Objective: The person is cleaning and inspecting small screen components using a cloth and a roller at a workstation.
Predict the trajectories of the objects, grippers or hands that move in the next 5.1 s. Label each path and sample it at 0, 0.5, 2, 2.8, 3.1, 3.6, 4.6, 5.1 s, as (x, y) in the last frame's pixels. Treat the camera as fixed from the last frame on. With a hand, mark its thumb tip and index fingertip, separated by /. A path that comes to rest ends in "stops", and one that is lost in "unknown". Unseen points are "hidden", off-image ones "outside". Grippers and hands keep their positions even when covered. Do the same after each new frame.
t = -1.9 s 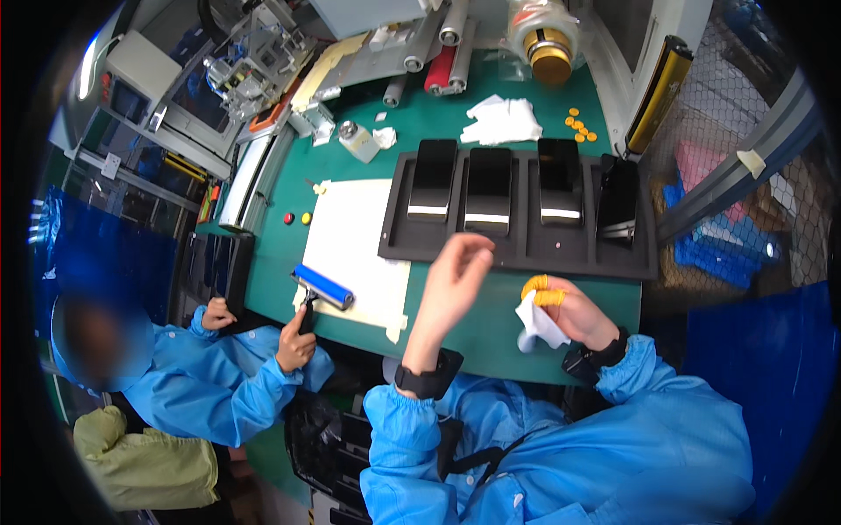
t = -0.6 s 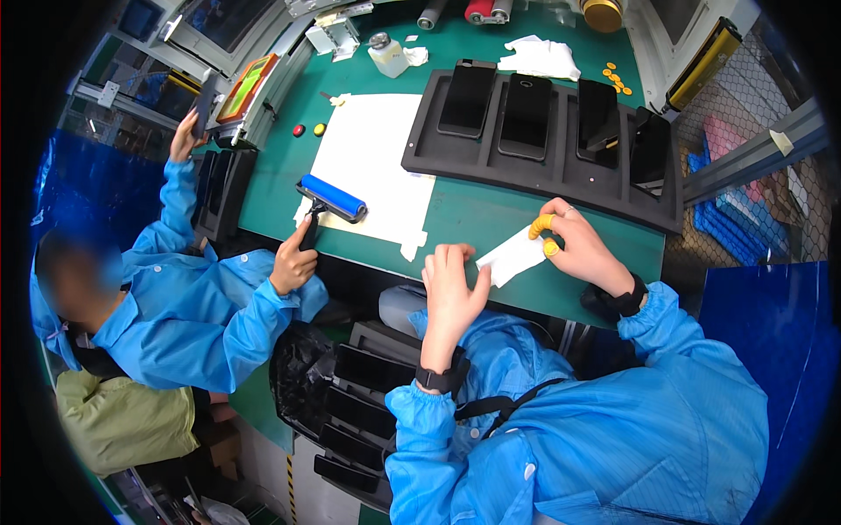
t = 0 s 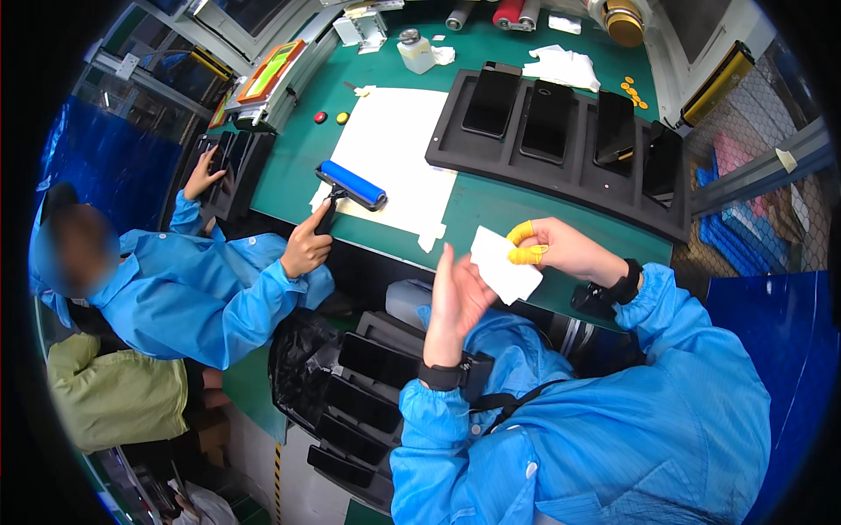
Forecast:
white cleaning cloth: (503, 265) (510, 282) (415, 35) (414, 34) (418, 29) (411, 38) (424, 22) (428, 20)
left hand: (456, 246)/(494, 244) (481, 286)/(490, 282) (426, 337)/(424, 333) (428, 346)/(426, 340) (429, 347)/(428, 341) (429, 347)/(426, 341) (428, 351)/(425, 345) (427, 354)/(426, 349)
right hand: (511, 264)/(503, 256) (517, 258)/(500, 249) (441, 41)/(420, 35) (444, 39)/(425, 34) (437, 35)/(422, 26) (440, 37)/(421, 33) (441, 25)/(426, 17) (447, 19)/(439, 15)

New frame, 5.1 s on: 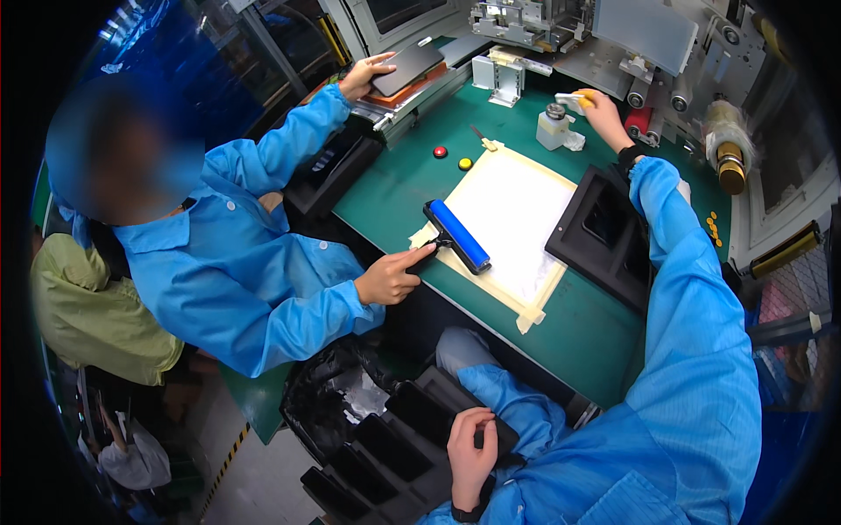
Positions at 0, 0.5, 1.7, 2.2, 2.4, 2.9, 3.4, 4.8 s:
white cleaning cloth: (566, 98) (552, 374) (468, 452) (452, 402) (454, 421) (449, 421) (417, 417) (449, 423)
gray tray with four black screens: (405, 454) (396, 458) (390, 469) (397, 463) stops
left hand: (490, 422)/(490, 416) (460, 441)/(452, 434) (475, 459)/(459, 457) (476, 462)/(472, 459) stops
right hand: (585, 106)/(576, 98) (562, 343)/(548, 348) (472, 458)/(461, 447) (463, 404)/(451, 400) (468, 419)/(457, 417) (464, 420)/(447, 419) (431, 410)/(422, 410) (467, 424)/(450, 420)

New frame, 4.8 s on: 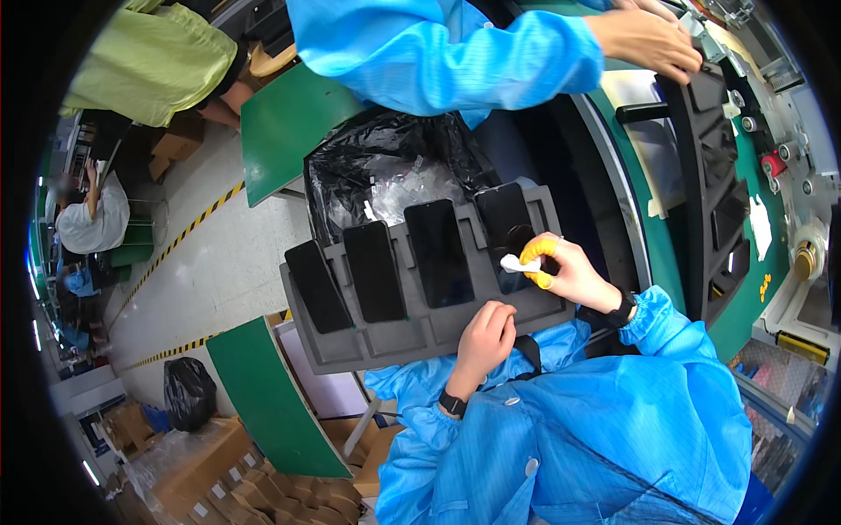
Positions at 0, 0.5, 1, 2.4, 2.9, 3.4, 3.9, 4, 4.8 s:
white cleaning cloth: (516, 264) (505, 272) (503, 281) (446, 199) (425, 257) (425, 253) (438, 269) (449, 187) (385, 286)
left hand: (510, 320)/(511, 313) (511, 321)/(513, 315) (510, 323)/(514, 315) (481, 338)/(483, 331) (483, 339)/(486, 332) (484, 339)/(485, 333) (483, 339)/(485, 333) (484, 338)/(485, 334) (385, 322)/(367, 307)
right hand: (533, 276)/(523, 260) (528, 290)/(517, 278) (516, 278)/(511, 269) (468, 221)/(458, 218) (452, 261)/(442, 256) (451, 268)/(440, 264) (464, 266)/(452, 262) (471, 207)/(458, 201) (407, 287)/(400, 280)

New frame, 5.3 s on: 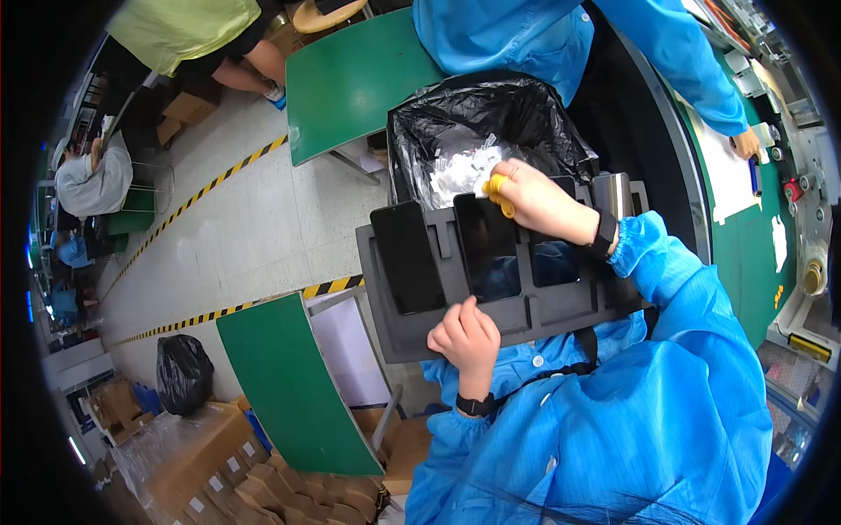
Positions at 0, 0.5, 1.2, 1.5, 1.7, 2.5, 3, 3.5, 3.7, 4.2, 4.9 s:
white cleaning cloth: (488, 188) (482, 275) (488, 211) (493, 170) (464, 281) (441, 251) (416, 260) (386, 220) (402, 307) (425, 230) (419, 325)
left hand: (471, 312)/(469, 300) (478, 328)/(482, 323) (476, 328)/(480, 325) (476, 329)/(480, 325) (477, 327)/(481, 324) (480, 326)/(484, 324) (484, 325)/(486, 323) (487, 325)/(490, 324) (486, 325)/(488, 323) (488, 324)/(489, 323) (493, 330)/(493, 323)
right hand: (505, 214)/(493, 205) (508, 273)/(496, 266) (510, 227)/(505, 219) (505, 195)/(497, 186) (487, 281)/(482, 276) (468, 268)/(459, 260) (439, 252)/(427, 247) (418, 243)/(405, 235) (422, 297)/(415, 293) (451, 247)/(437, 243) (438, 321)/(428, 319)

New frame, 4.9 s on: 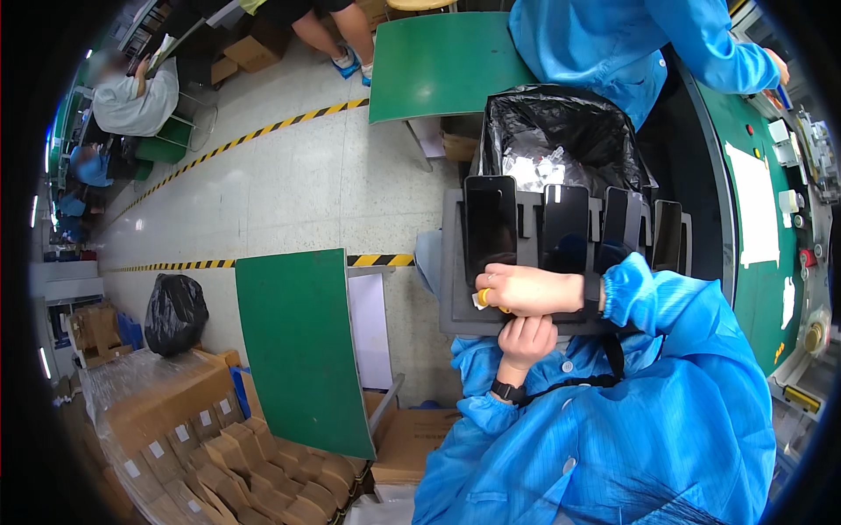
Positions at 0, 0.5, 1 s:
white cleaning cloth: (478, 301) (682, 268) (723, 330)
gray tray with four black screens: (573, 265) (570, 269) (660, 298)
left hand: (544, 321)/(545, 315) (442, 300)/(427, 268) (461, 329)/(459, 275)
right hand: (499, 300)/(490, 296) (687, 266)/(681, 253) (730, 332)/(726, 320)

